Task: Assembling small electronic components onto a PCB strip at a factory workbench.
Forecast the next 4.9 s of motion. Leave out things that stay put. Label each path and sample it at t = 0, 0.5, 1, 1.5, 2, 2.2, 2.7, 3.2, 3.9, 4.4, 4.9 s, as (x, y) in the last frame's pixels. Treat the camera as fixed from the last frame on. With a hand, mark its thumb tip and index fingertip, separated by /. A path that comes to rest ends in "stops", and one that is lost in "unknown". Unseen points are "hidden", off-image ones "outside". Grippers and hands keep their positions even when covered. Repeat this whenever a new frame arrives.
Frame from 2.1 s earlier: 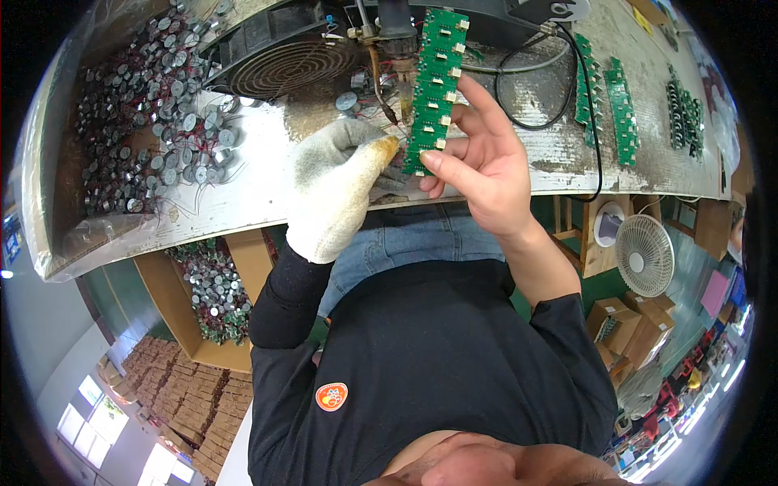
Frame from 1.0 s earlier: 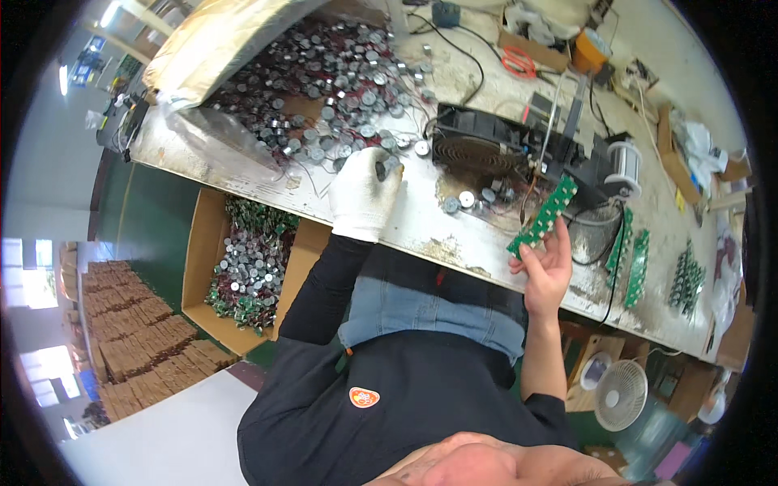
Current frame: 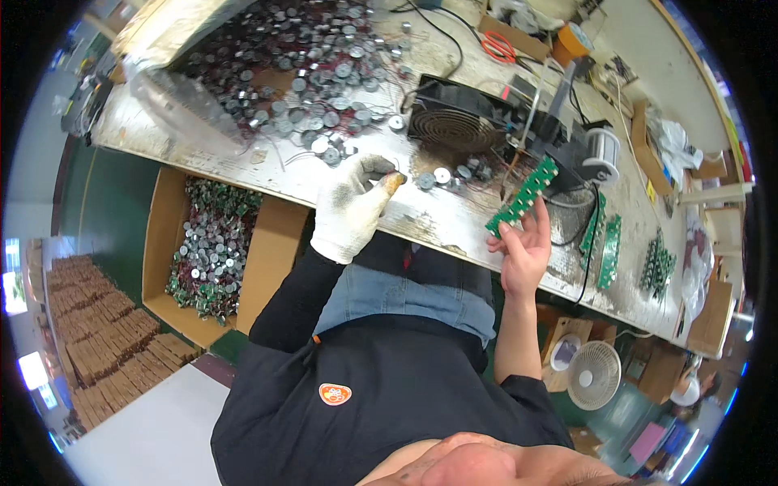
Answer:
left hand: (397, 178)/(389, 166) (448, 217)/(453, 202) (437, 195)/(438, 178) (470, 236)/(471, 225) (478, 233)/(478, 231) (477, 226)/(477, 228) (479, 218)/(479, 220) (480, 220)/(480, 222) (475, 215)/(477, 216) (473, 213)/(477, 214) (470, 216)/(473, 220)

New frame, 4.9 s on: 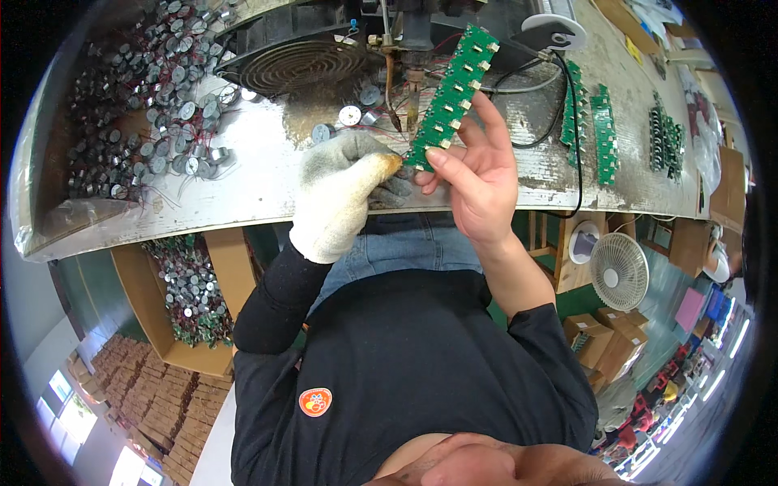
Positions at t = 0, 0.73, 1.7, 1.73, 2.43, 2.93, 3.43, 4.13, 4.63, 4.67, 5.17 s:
green PCB strip: (452, 98) (495, 232) (446, 62) (457, 60) (492, 65) (486, 64) (529, 87) (552, 99) (554, 98) (557, 100) (541, 116)
left hand: (385, 157)/(394, 158) (465, 229)/(476, 208) (471, 69)/(480, 59) (471, 70)/(480, 59) (476, 71)/(485, 56) (457, 64)/(464, 56) (514, 95)/(516, 78) (545, 120)/(533, 99) (552, 116)/(534, 100) (555, 122)/(539, 103) (542, 150)/(532, 93)
right hand: (437, 157)/(468, 90) (485, 284)/(515, 212) (531, 57)/(505, 69) (527, 59)/(503, 71) (516, 52)/(507, 63) (504, 54)/(496, 67) (538, 76)/(524, 72) (563, 93)/(561, 84) (567, 97)/(562, 75) (567, 99)/(568, 77) (567, 108)/(549, 78)

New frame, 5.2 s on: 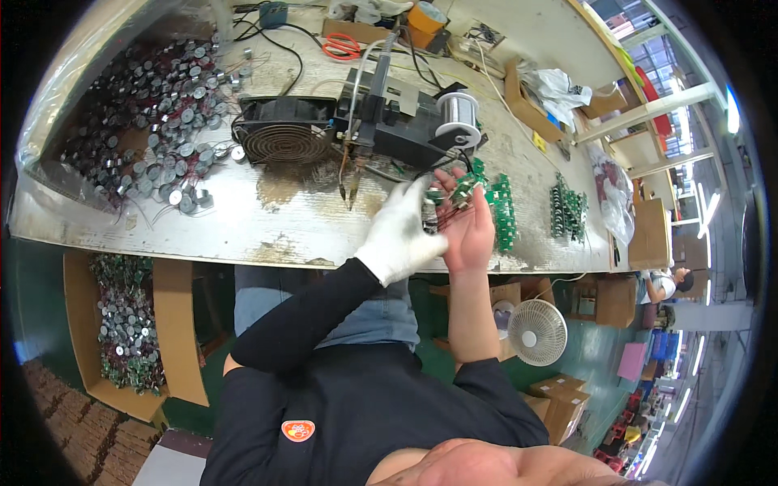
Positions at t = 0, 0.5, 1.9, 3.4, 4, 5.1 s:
green PCB strip: (445, 199) (358, 244) hidden hidden hidden hidden
left hand: (445, 224)/(439, 182) (370, 249)/(367, 238) (222, 289)/(194, 271) (188, 186)/(172, 185) (202, 197)/(192, 186) (243, 217)/(245, 209)
right hand: (465, 191)/(454, 171) (476, 253)/(488, 209) (423, 226)/(437, 224) (397, 223)/(408, 230) (399, 225)/(410, 228) (505, 221)/(516, 217)

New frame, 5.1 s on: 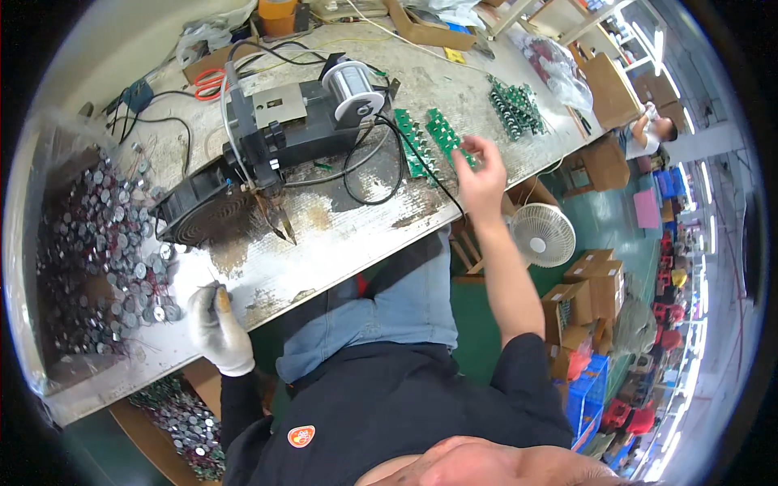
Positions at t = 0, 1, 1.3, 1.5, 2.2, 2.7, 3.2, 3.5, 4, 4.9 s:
green PCB strip: (449, 139) (462, 151) (378, 247) (354, 261) (322, 279) stops
left hand: (219, 294)/(217, 287) (234, 283)/(234, 273) (261, 274)/(259, 273) (267, 271)/(265, 270) (287, 259)/(291, 260) stops
right hand: (455, 155)/(464, 145) (468, 145)/(477, 137) (380, 230)/(382, 200) (354, 249)/(350, 222) (326, 269)/(318, 238) stops

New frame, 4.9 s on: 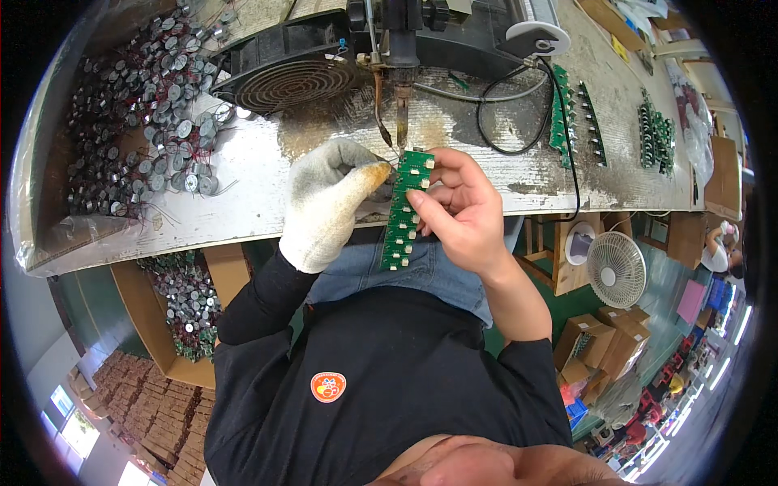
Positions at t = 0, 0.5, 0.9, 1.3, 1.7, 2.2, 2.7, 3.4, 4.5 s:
green PCB strip: (406, 210) (403, 211) (406, 209) (421, 195) (423, 195) (424, 184) (416, 184) (411, 195) (411, 191)
left hand: (377, 168)/(375, 166) (374, 166)/(375, 167) (376, 163)/(378, 163) (305, 140)/(297, 132) (267, 122)/(246, 123) (242, 161)/(231, 156) (318, 169)/(316, 150) (376, 179)/(378, 169) (388, 174)/(389, 179)
right hand: (417, 200)/(424, 158) (414, 198)/(421, 157) (410, 205)/(420, 155) (423, 187)/(434, 141) (428, 185)/(437, 139) (424, 191)/(441, 128) (418, 198)/(440, 131) (412, 213)/(432, 139) (412, 212)/(433, 134)

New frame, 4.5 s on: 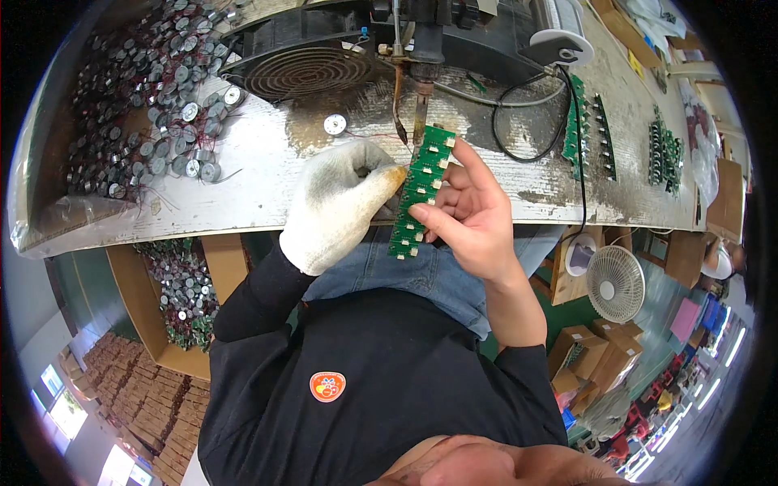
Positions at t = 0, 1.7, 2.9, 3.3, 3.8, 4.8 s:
green PCB strip: (421, 192) hidden (437, 173) (437, 170) (433, 166) (431, 165)
left hand: (399, 173)/(399, 178) (401, 160)/(406, 164) (227, 127)/(209, 120) (231, 141)/(221, 137) (321, 169)/(316, 157) (317, 161)/(312, 150)

